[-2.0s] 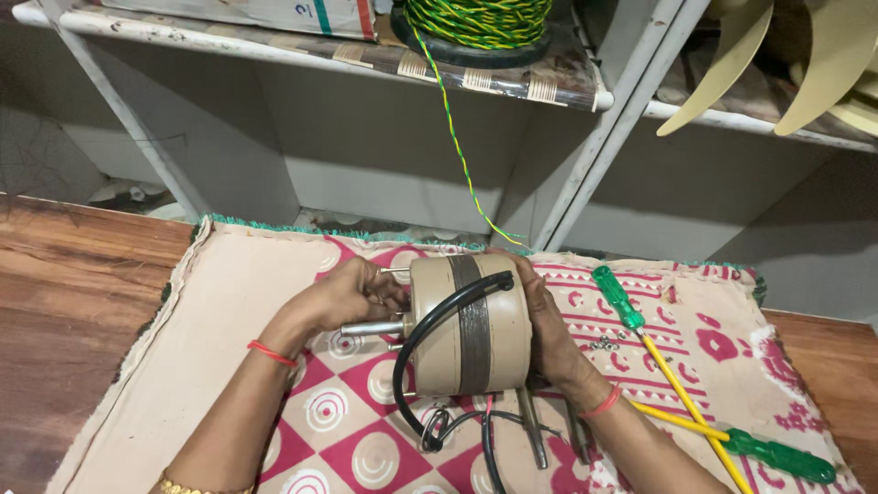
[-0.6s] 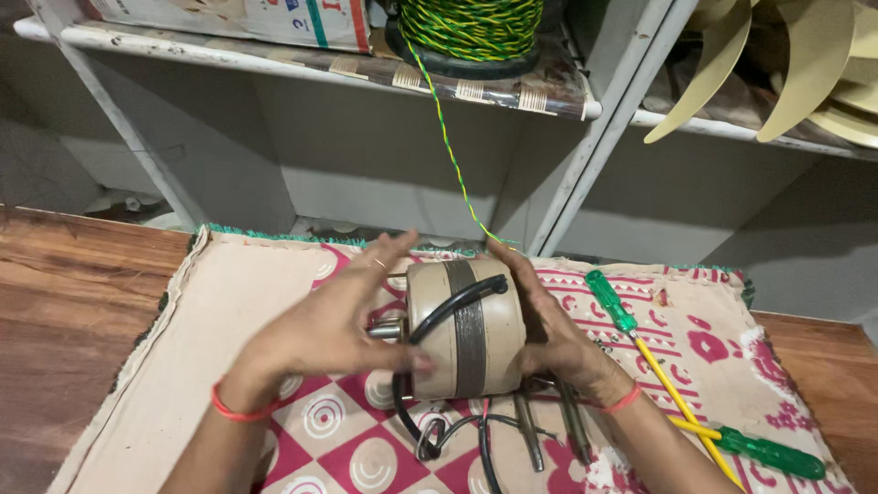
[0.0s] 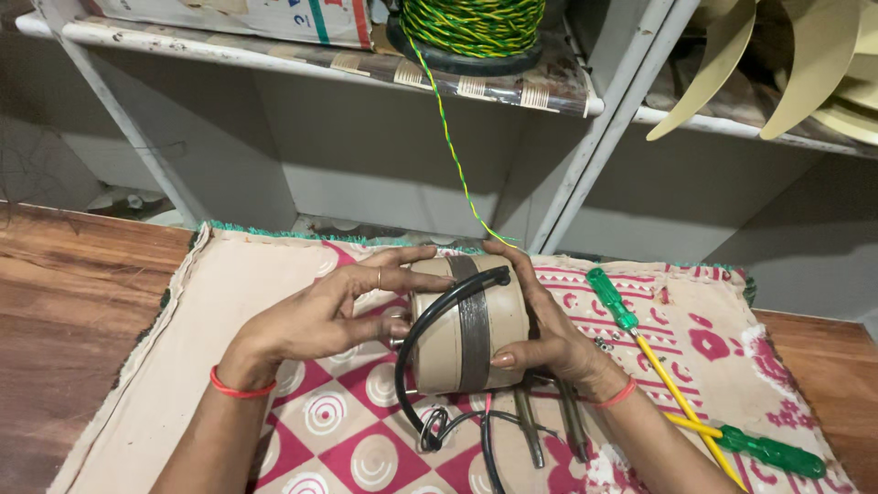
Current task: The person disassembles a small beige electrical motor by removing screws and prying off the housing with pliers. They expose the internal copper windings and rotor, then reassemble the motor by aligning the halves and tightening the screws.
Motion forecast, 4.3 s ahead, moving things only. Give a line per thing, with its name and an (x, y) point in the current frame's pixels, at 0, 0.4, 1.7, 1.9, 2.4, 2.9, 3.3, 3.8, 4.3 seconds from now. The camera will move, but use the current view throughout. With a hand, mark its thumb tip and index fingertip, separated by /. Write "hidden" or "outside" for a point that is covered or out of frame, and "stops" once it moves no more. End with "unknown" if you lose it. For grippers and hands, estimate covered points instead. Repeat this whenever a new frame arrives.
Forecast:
beige electric motor: (460, 325) (454, 323) (442, 321) (442, 322) (444, 307) (442, 313) stops
black sleeved motor cable: (416, 332) (484, 361) (425, 347) (424, 349) (428, 330) (434, 334) (431, 337) (554, 334) (599, 321)
left hand: (403, 334)/(446, 283) (444, 414)/(434, 244) (436, 385)/(449, 247) (434, 387)/(450, 246) (441, 382)/(467, 240) stops
right hand: (505, 365)/(488, 248) (499, 360)/(486, 247) (491, 364)/(493, 249) (487, 386)/(499, 241) (485, 384)/(507, 241) (488, 385)/(515, 239) (468, 356)/(522, 231) (513, 287)/(516, 268) (541, 261)/(527, 248)

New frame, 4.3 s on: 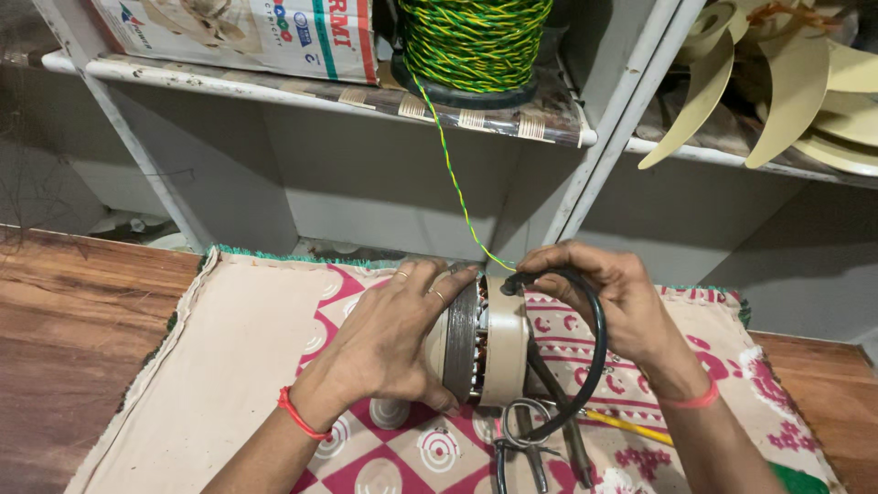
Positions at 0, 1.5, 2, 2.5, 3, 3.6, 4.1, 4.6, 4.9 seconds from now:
beige electric motor: (449, 338) (450, 334) (451, 315) (452, 321) (453, 322) (453, 323) (451, 321) (445, 326) (445, 325)
beige motor end cover: (506, 342) (509, 338) (507, 323) stops
black sleeved motor cable: (599, 343) (478, 348) (456, 312) (576, 184) (582, 217) (558, 204) stops
left hand: (447, 409)/(468, 266) (450, 397)/(468, 261) (439, 355)/(464, 253) (453, 381)/(468, 250) (455, 384)/(476, 253) (456, 386)/(477, 255) (452, 384)/(477, 256) (471, 402)/(497, 263) (467, 391)/(485, 260)
right hand: (541, 283)/(527, 271) (537, 284)/(529, 250) (473, 467)/(494, 422) (636, 343)/(632, 361) (677, 283)/(684, 268) (570, 253)/(575, 240) (513, 349)/(508, 255) (504, 374)/(510, 261) (503, 373)/(512, 261)

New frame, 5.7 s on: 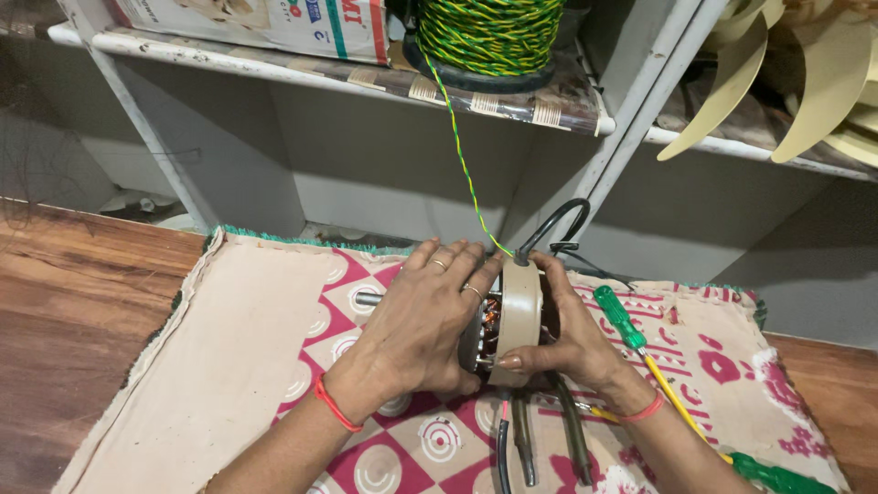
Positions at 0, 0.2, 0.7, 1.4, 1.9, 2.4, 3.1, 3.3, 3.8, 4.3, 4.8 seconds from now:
black sleeved motor cable: (575, 203) (575, 203) (575, 203) (575, 203) (575, 203) (575, 203) (575, 203) (575, 203) (575, 203) (578, 197) (575, 182)
left hand: (470, 384)/(495, 253) (472, 383)/(495, 252) (476, 370)/(492, 241) (507, 372)/(498, 233) (502, 372)/(494, 239) (503, 377)/(501, 242) (496, 395)/(494, 250) (493, 395)/(495, 251) (476, 387)/(495, 269) (512, 403)/(497, 275) (504, 406)/(501, 284)
right hand: (510, 364)/(523, 255) (511, 363)/(526, 256) (506, 378)/(543, 353) (514, 388)/(512, 420) (520, 389)/(508, 418) (539, 358)/(537, 371) (514, 358)/(515, 253) (513, 362)/(516, 256) (516, 361)/(518, 262) (554, 229)/(553, 240) (535, 264)/(537, 251)

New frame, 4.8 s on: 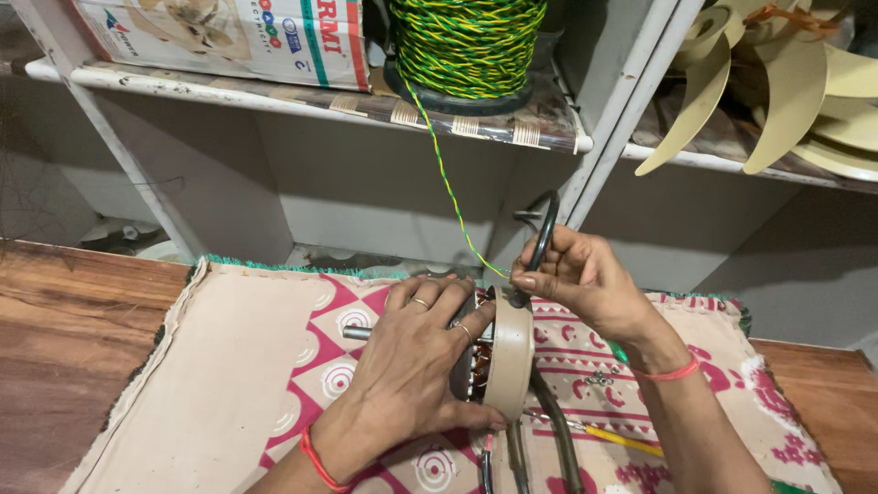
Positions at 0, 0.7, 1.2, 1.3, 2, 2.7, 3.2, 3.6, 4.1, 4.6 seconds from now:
black sleeved motor cable: (553, 203) (542, 205) (548, 208) (550, 203) (555, 227) (536, 182) (584, 194) (556, 196) (544, 204) (543, 235)
left hand: (498, 427)/(489, 302) (495, 431)/(492, 307) (496, 432)/(495, 305) (496, 434)/(493, 307) (494, 434)/(493, 310) (495, 434)/(494, 311) (501, 429)/(497, 310) (503, 433)/(497, 311) (501, 430)/(497, 307) (475, 421)/(493, 303)
right hand: (523, 280)/(524, 266) (532, 297)/(535, 269) (539, 290)/(536, 270) (539, 291)/(537, 271) (531, 282)/(542, 277) (537, 298)/(531, 287) (538, 298)/(537, 284) (534, 297)/(529, 292) (535, 296)/(543, 313) (501, 405)/(511, 275)

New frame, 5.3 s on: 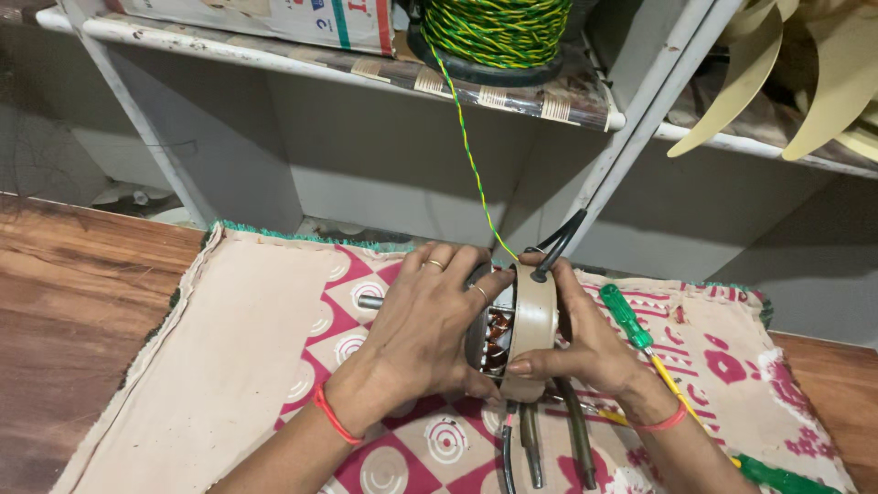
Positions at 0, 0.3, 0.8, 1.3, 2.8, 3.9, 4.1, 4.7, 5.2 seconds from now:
left hand: (487, 396)/(509, 269) (492, 393)/(506, 268) (506, 330)/(492, 250) (411, 280)/(405, 280) (408, 301)/(393, 310) (412, 304)/(402, 309) (412, 310)/(398, 311) (418, 302)/(404, 308) (413, 307)/(405, 314)
right hand: (518, 371)/(521, 258) (522, 358)/(522, 258) (541, 352)/(541, 262) (546, 351)/(540, 267) (540, 349)/(536, 266) (536, 359)/(535, 265) (532, 363)/(535, 267) (506, 397)/(539, 253) (497, 397)/(533, 262)

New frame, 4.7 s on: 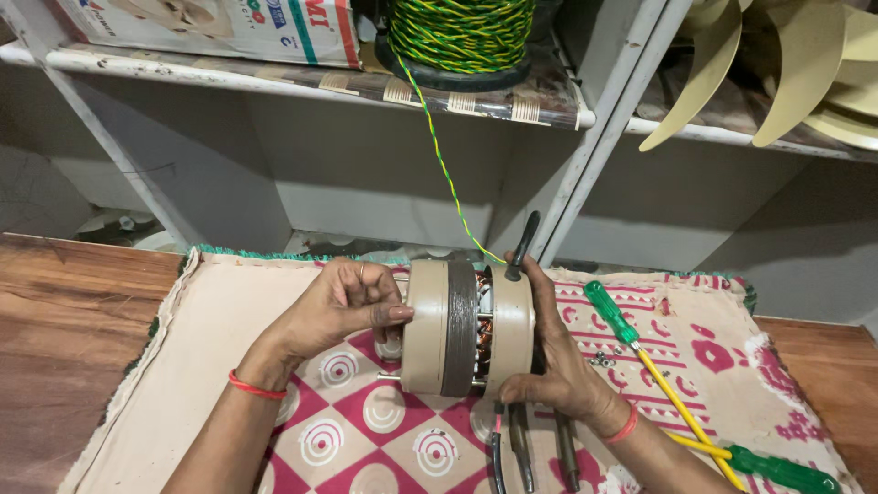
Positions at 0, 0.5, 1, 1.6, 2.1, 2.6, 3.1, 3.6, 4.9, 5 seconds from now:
black sleeved motor cable: (532, 217) (532, 217) (532, 217) (532, 217) (532, 217) (548, 202) (552, 179) (547, 183) (551, 180) (561, 182)
left hand: (405, 311)/(391, 318) (400, 317)/(393, 324) (401, 320)/(390, 325) (403, 310)/(392, 317) (482, 294)/(466, 254) (517, 408)/(478, 291) (517, 405)/(483, 286) (516, 408)/(476, 294) stops
right hand: (497, 401)/(523, 254) (489, 402)/(518, 264) (493, 400)/(516, 264) (495, 398)/(517, 262) (582, 233)/(531, 251) (524, 254)/(537, 258) (518, 271)/(533, 254) (519, 270)/(532, 256) (528, 269)/(526, 258) (529, 265)/(526, 257)

